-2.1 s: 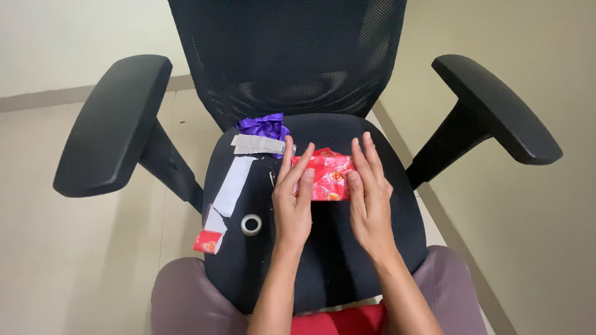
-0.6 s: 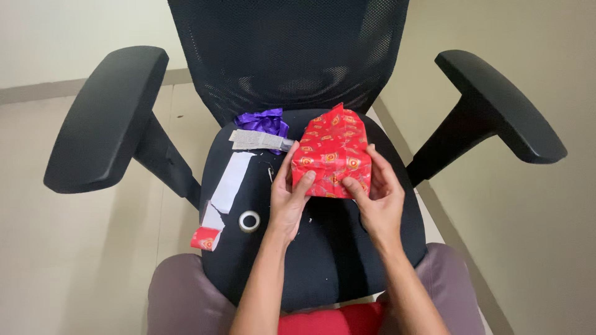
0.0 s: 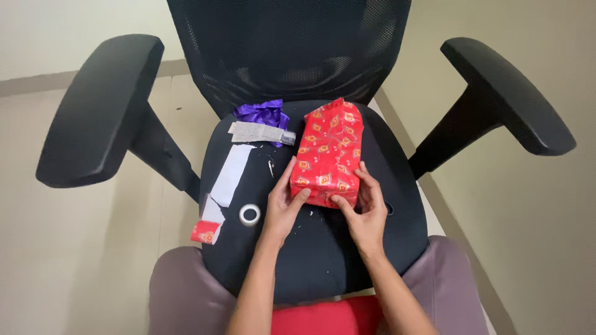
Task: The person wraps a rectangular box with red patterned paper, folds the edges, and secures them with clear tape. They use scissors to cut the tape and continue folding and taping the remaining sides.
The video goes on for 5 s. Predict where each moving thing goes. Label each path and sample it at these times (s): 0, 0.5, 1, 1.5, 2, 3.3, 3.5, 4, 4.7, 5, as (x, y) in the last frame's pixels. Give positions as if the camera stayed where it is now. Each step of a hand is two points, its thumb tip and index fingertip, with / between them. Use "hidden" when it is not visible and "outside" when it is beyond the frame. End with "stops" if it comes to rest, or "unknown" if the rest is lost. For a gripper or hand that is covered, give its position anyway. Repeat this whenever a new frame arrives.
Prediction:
roll of clear tape: (250, 215) (250, 215) (250, 215) (251, 207) (302, 183) (328, 193) (329, 196) (335, 184) (318, 178) (321, 179)
left hand: (311, 189)/(293, 158) (302, 197)/(287, 179) (268, 214)/(257, 196) (257, 213)/(249, 207) (303, 191)/(301, 188) (324, 189)/(340, 214) (325, 185)/(339, 208) (335, 198)/(340, 187) (320, 195)/(325, 174) (317, 196)/(328, 175)
right hand: (334, 198)/(355, 171) (324, 207)/(342, 183) (322, 209)/(339, 180) (320, 211)/(338, 178) (326, 198)/(340, 164) (329, 213)/(339, 175) (329, 213)/(339, 178) (350, 187)/(346, 163) (342, 187)/(343, 178) (344, 183)/(347, 170)

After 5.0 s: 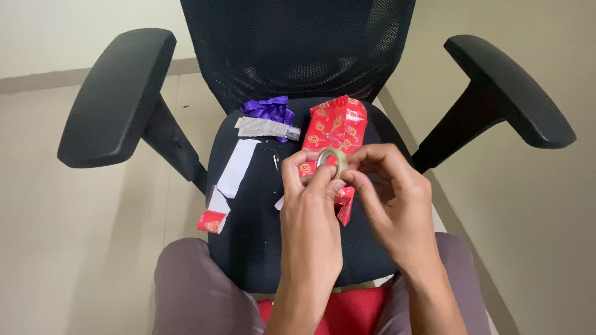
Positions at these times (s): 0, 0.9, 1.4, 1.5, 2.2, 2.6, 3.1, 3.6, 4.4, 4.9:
roll of clear tape: (332, 164) (332, 165) (329, 168) (330, 168) (331, 180) (321, 180) (322, 190) (330, 175) (344, 181) (337, 180)
left hand: (325, 185)/(336, 164) (326, 182)/(333, 165) (332, 180)/(334, 168) (333, 176)/(333, 168) (343, 180)/(326, 177) (333, 181)/(317, 180) (337, 179)/(323, 181) (332, 186)/(328, 182) (345, 183)/(350, 184) (339, 181)/(342, 182)
right hand: (351, 172)/(355, 159) (363, 161)/(360, 144) (353, 173)/(353, 165) (352, 174)/(354, 165) (367, 163)/(364, 164) (376, 159)/(373, 160) stops

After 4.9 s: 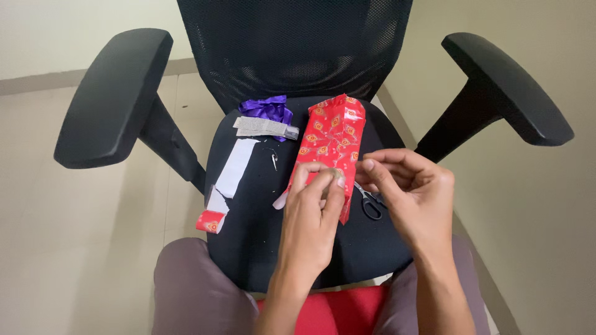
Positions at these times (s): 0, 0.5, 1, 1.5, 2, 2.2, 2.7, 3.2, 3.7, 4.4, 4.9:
roll of clear tape: (335, 180) (317, 176) (342, 176) (341, 175) (343, 187) (348, 186) (349, 196) (344, 190) (343, 184) (342, 187) (343, 190)
left hand: (337, 181)/(341, 182) (333, 179)/(328, 179) (345, 190)/(346, 181) (349, 182)/(341, 183) (357, 188)/(328, 164) (359, 188)/(341, 173) (356, 197)/(359, 182) (346, 190)/(349, 166) (352, 198)/(343, 160) (350, 198)/(344, 159) (345, 192)/(338, 153)
right hand: (371, 161)/(368, 157) (381, 165)/(376, 160) (366, 168)/(353, 158) (371, 160)/(368, 158) (364, 166)/(362, 162) (359, 170)/(356, 165) (363, 173)/(366, 162) (366, 169)/(360, 173) (350, 205)/(350, 198) (377, 209)/(379, 199) (373, 221)/(381, 212)

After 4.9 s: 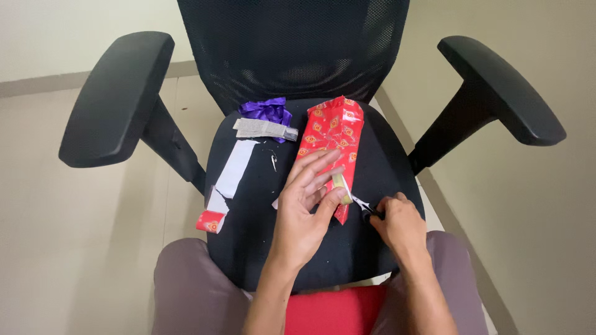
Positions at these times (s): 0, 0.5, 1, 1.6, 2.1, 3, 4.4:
roll of clear tape: (342, 189) (335, 189) (336, 198) (335, 209) (331, 211) (325, 210) (311, 227)
black-handled scissors: (367, 207) (386, 172) (364, 199) (362, 208) (370, 209) (379, 196) hidden
left hand: (344, 190)/(337, 152) (341, 195)/(337, 153) (340, 210)/(347, 174) (337, 219)/(352, 184) (329, 227)/(348, 179) (322, 228)/(331, 163) (310, 237)/(310, 176)
right hand: (373, 221)/(381, 212) (391, 189)/(401, 182) (373, 223)/(385, 193) (377, 229)/(386, 207) (384, 222)/(392, 203) (388, 207)/(392, 197) (339, 195)/(346, 192)

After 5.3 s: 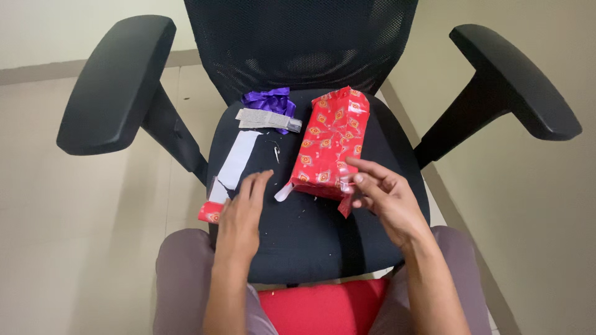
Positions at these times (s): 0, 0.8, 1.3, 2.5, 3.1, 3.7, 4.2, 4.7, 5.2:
box wrapped in red patterned paper: (332, 144) (334, 145) (332, 143) (329, 140) (332, 141) (340, 146) (346, 140) stops
left hand: (245, 214)/(267, 170) (361, 218)/(338, 208) (341, 202)/(339, 201) (326, 191)/(309, 186) (329, 191)/(277, 143) (352, 165)/(310, 144) (363, 144)/(312, 137) (359, 143)/(315, 130) (351, 143)/(314, 136)
right hand: (356, 176)/(347, 160) (373, 198)/(371, 152) (373, 198)/(373, 151) (330, 205)/(345, 171) (331, 201)/(356, 174) (356, 179)/(397, 150) (370, 142)/(402, 119) (372, 134)/(400, 113) (365, 132)/(397, 111)

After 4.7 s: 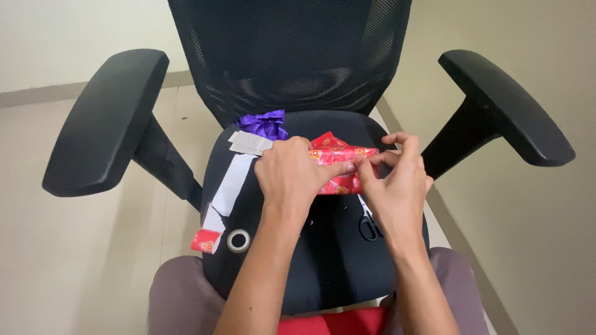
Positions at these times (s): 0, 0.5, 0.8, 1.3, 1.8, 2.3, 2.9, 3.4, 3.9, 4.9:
right hand: (363, 159)/(390, 139) (356, 157)/(388, 136) (353, 157)/(391, 144) (358, 160)/(387, 152) (361, 164)/(388, 155) (364, 169)/(384, 161) (362, 165)/(387, 155) (356, 163)/(371, 142) (351, 166)/(363, 144) (357, 167)/(396, 139)

